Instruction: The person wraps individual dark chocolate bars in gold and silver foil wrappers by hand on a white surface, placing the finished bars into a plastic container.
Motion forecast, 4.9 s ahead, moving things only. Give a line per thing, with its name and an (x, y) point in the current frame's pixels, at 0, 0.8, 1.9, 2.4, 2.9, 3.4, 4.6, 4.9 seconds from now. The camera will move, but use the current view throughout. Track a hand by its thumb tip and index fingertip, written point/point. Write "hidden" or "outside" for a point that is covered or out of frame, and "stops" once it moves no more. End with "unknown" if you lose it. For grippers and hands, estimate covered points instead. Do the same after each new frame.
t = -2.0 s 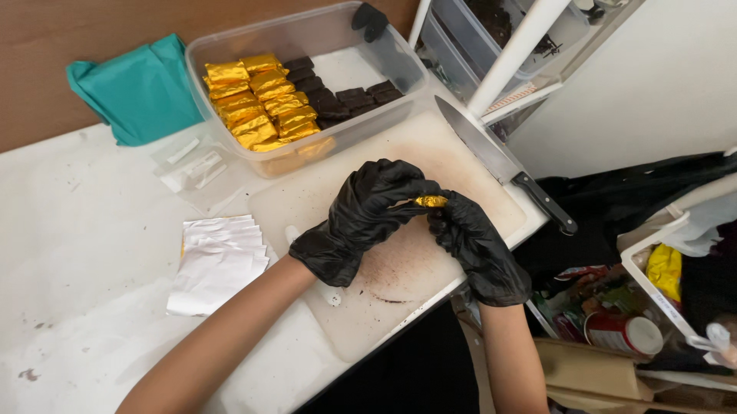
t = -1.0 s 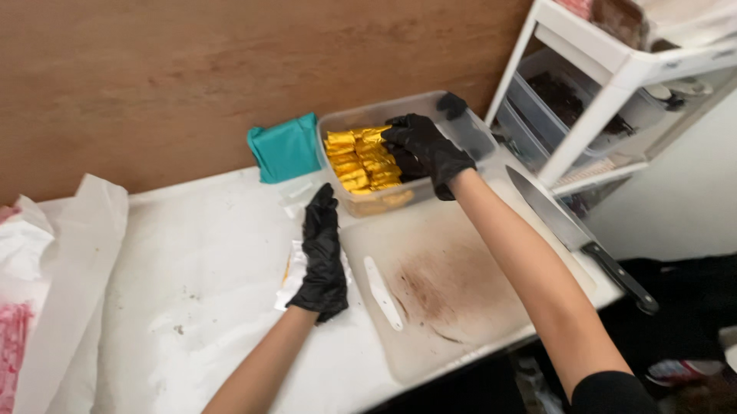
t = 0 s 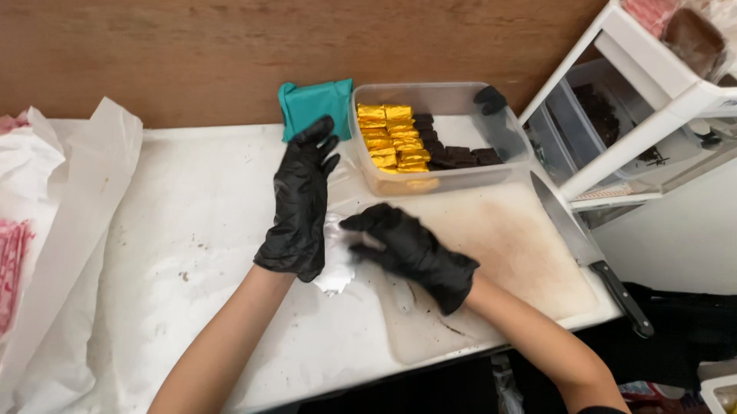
gold and silver foil wrapper: hidden (348, 259) (490, 257) (495, 260) (495, 260) (495, 260) (489, 259) (494, 262)
dark chocolate bar: hidden hidden hidden hidden hidden (515, 210) (490, 257) (492, 258)
left hand: (312, 144)/(316, 122) (343, 246)/(351, 235) (476, 282)/(484, 260) (465, 220)/(466, 190) (463, 214)/(459, 196) (470, 257)/(486, 237) (487, 286)/(487, 232) (478, 279)/(485, 237)
right hand: (348, 253)/(341, 231) (357, 272)/(369, 231) (505, 285)/(502, 267) (474, 156)/(472, 148) (452, 149)/(454, 146) (522, 212)/(520, 194) (487, 273)/(506, 245) (496, 283)/(522, 255)

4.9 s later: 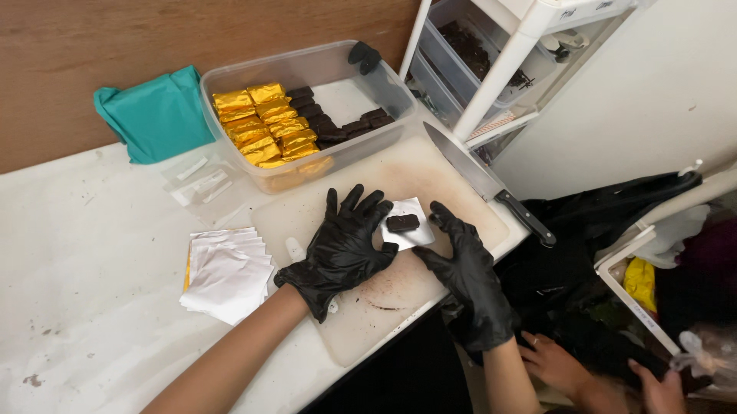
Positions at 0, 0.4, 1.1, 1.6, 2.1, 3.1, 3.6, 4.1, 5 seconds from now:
left hand: (396, 248)/(391, 203) (403, 254)/(398, 213) (393, 244)/(394, 215) (399, 251)/(408, 216) (399, 261)/(415, 231) (399, 246)/(406, 224) (393, 240)/(400, 216) (394, 242)/(404, 216) (389, 232)/(390, 208)
right hand: (411, 248)/(429, 211) (421, 243)/(432, 212) (403, 232)/(415, 212) (446, 241)/(439, 213) (436, 241)/(432, 217) (430, 211)/(431, 194) (411, 211)/(414, 197) (408, 195)/(408, 183) (390, 214)/(393, 184)

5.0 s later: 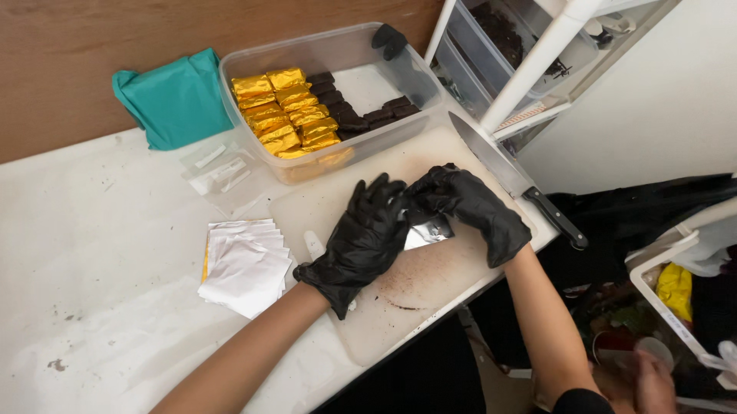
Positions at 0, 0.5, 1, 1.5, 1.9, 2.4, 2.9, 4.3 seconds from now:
left hand: (409, 226)/(411, 201) (404, 197)/(394, 174) (410, 196)/(403, 172) (407, 200)/(400, 170) (404, 195)/(395, 167) (403, 193)/(403, 183) (411, 200)/(413, 197) (429, 222)/(423, 192)
right hand: (411, 207)/(414, 175) (415, 198)/(415, 183) (436, 207)/(442, 186) (428, 220)/(431, 197) (426, 219)/(435, 188) (416, 225)/(432, 187) (432, 220)/(434, 197) (432, 227)/(435, 204)

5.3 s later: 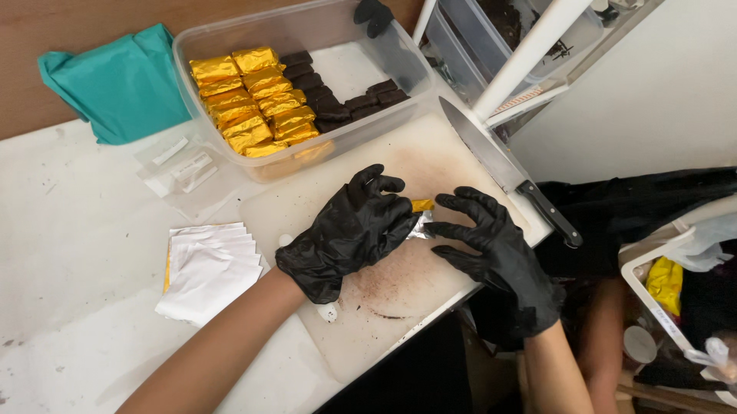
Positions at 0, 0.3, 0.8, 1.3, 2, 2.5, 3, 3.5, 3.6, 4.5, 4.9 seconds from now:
gold and silver foil wrapper: (420, 215) (418, 215) (421, 210) (420, 207) (415, 206) (410, 210) (409, 210) stops
left hand: (415, 221)/(414, 194) (411, 219)/(411, 202) (412, 232)/(415, 204) (404, 235)/(415, 205) (405, 230)/(407, 196) (393, 197)/(381, 203) (390, 197)/(376, 203) (387, 198)/(371, 204) (386, 198)/(369, 204) (407, 221)/(407, 189) (405, 234)/(409, 189)
right hand: (438, 245)/(430, 223) (428, 239)/(421, 216) (430, 232)/(427, 210) (428, 214)/(424, 203) (420, 203)/(425, 194) (407, 207)/(418, 199) (412, 205)/(427, 203) (412, 207)/(427, 200) (414, 215)/(426, 199) (414, 211)/(428, 191) (413, 224)/(421, 205)

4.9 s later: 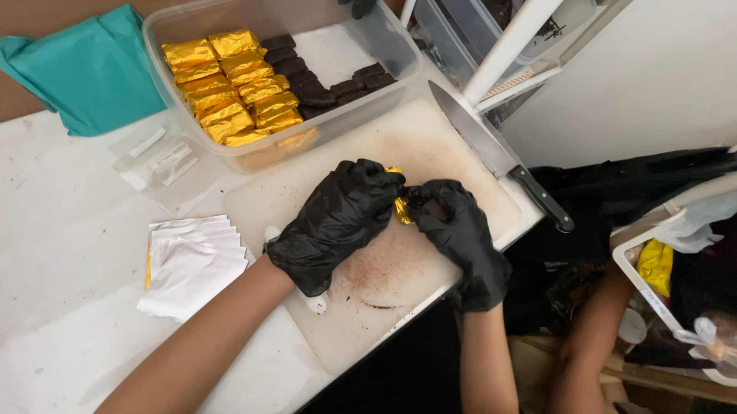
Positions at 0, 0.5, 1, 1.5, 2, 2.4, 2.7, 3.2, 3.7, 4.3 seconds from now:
left hand: (400, 222)/(404, 176) (405, 227)/(404, 175) (407, 226)/(402, 170) (415, 216)/(411, 173) (400, 197)/(403, 201) (401, 204)/(406, 193) (405, 208)/(410, 188) (407, 220)/(415, 185) (410, 219)/(417, 183) (417, 220)/(418, 180)
right hand: (408, 211)/(417, 192) (402, 213)/(419, 197) (410, 216)/(422, 203) (412, 211)/(424, 210) (424, 235)/(435, 229) (403, 216)/(421, 206) (399, 220)/(411, 210) (415, 231)/(425, 220) (403, 214)/(427, 205) (412, 224)/(420, 211)

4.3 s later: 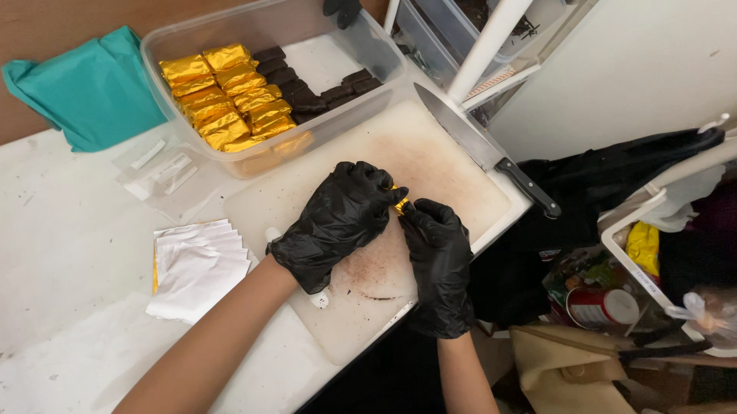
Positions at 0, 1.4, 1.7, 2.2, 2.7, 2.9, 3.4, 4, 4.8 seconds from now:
left hand: (408, 214)/(407, 176) (405, 221)/(407, 178) (404, 222)/(406, 180) (402, 220)/(408, 184) (397, 217)/(402, 183) (395, 195)/(387, 168) (381, 219)/(387, 193) (400, 209)/(408, 165) (392, 203)/(388, 163)
right hand: (404, 218)/(412, 205) (404, 220)/(412, 210) (401, 217)/(417, 211) (410, 219)/(419, 211) (422, 210)/(417, 178) (395, 212)/(404, 189) (398, 176)/(396, 165) (400, 182)/(396, 156) (404, 191)/(399, 160)

